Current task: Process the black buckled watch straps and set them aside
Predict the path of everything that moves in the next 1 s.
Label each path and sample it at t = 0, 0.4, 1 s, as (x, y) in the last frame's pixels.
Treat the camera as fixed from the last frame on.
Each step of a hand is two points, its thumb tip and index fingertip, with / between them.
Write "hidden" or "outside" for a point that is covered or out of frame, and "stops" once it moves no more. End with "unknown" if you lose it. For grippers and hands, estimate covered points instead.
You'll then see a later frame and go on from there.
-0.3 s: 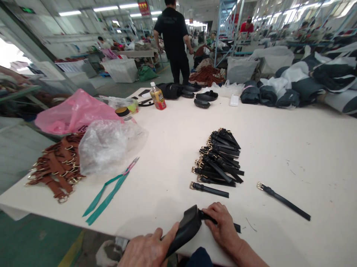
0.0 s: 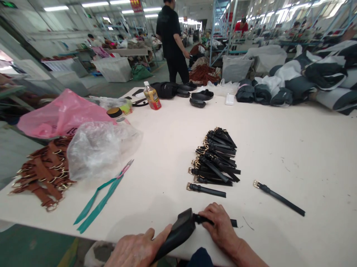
left hand: (149, 259)/(173, 225) (150, 251)/(172, 222) (155, 250)/(176, 221)

